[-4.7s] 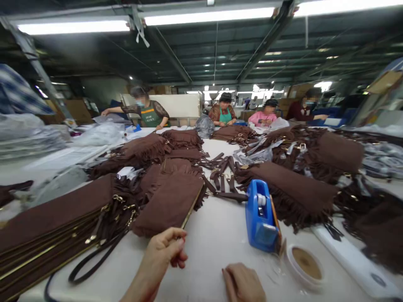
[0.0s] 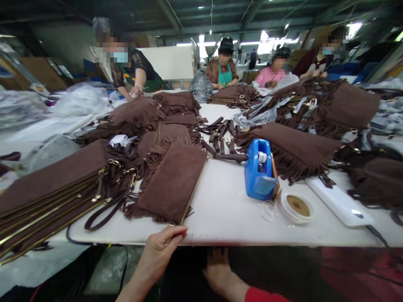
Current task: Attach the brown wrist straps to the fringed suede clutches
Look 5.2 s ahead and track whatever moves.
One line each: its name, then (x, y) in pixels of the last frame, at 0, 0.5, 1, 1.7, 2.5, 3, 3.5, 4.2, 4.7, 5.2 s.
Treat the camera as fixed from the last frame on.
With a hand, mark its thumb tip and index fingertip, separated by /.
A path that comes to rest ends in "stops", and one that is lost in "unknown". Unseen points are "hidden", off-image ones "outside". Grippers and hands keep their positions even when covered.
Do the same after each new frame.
brown fringed suede clutch: (174, 182) (159, 190) (156, 203) (159, 203) (156, 211) (156, 211) (156, 211) (154, 211) (153, 212) (157, 210)
brown wrist strap with gold clasp: (230, 157) (230, 157) (230, 157) (222, 157) (226, 231) (218, 255) (221, 258) (234, 221) (206, 201) (218, 211)
left hand: (182, 235)/(187, 231) (172, 213)/(171, 200) (189, 200)/(196, 197) (209, 213)/(206, 198) (210, 205)/(216, 212) (222, 224)/(226, 235) (219, 229)/(223, 250) (204, 203)/(207, 207) (201, 199)/(204, 206) (209, 216)/(207, 206)

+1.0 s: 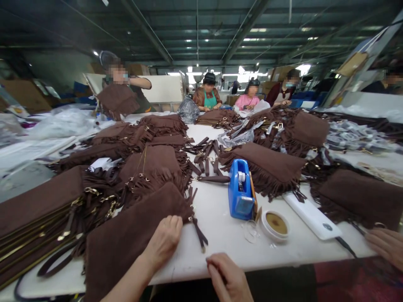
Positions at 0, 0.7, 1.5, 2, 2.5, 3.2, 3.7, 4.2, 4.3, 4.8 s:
brown fringed suede clutch: (134, 235) (137, 234) (133, 245) (133, 245) (133, 245) (131, 246) (129, 246) (134, 244) (137, 243) (147, 242)
brown wrist strap with gold clasp: (214, 179) (205, 178) (205, 260) (197, 291) (200, 295) (215, 247) (188, 227) (200, 237) (203, 239) (207, 242)
left hand: (172, 227)/(179, 223) (192, 240)/(189, 223) (190, 232)/(198, 238) (202, 253)/(208, 265) (201, 258)/(205, 284) (186, 230)/(190, 233) (183, 225)/(186, 233) (190, 244)/(189, 232) (175, 277)/(176, 267) outside

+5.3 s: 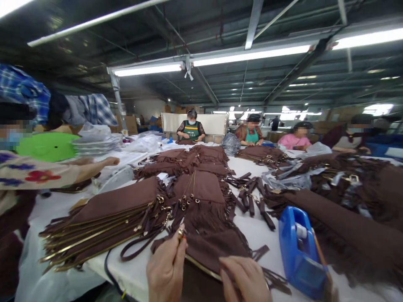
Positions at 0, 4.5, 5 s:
brown fringed suede clutch: (217, 253) hidden (202, 225)

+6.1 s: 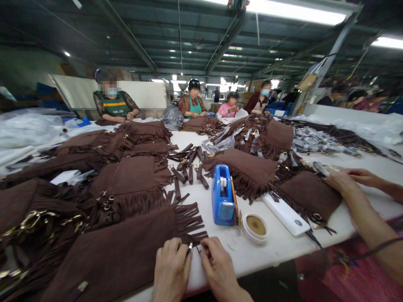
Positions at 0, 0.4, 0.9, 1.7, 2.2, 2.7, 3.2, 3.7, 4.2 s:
right hand: (206, 252)/(199, 249) (197, 249)/(191, 253) (197, 247)/(193, 255) (197, 248)/(195, 254) (197, 251)/(196, 254) stops

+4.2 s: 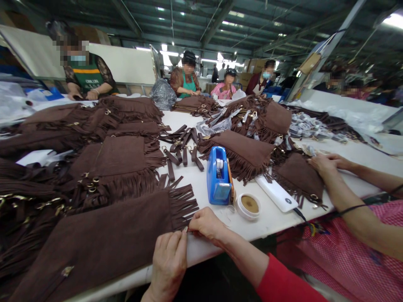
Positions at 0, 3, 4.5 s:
brown fringed suede clutch: (107, 239) (116, 228) (105, 240)

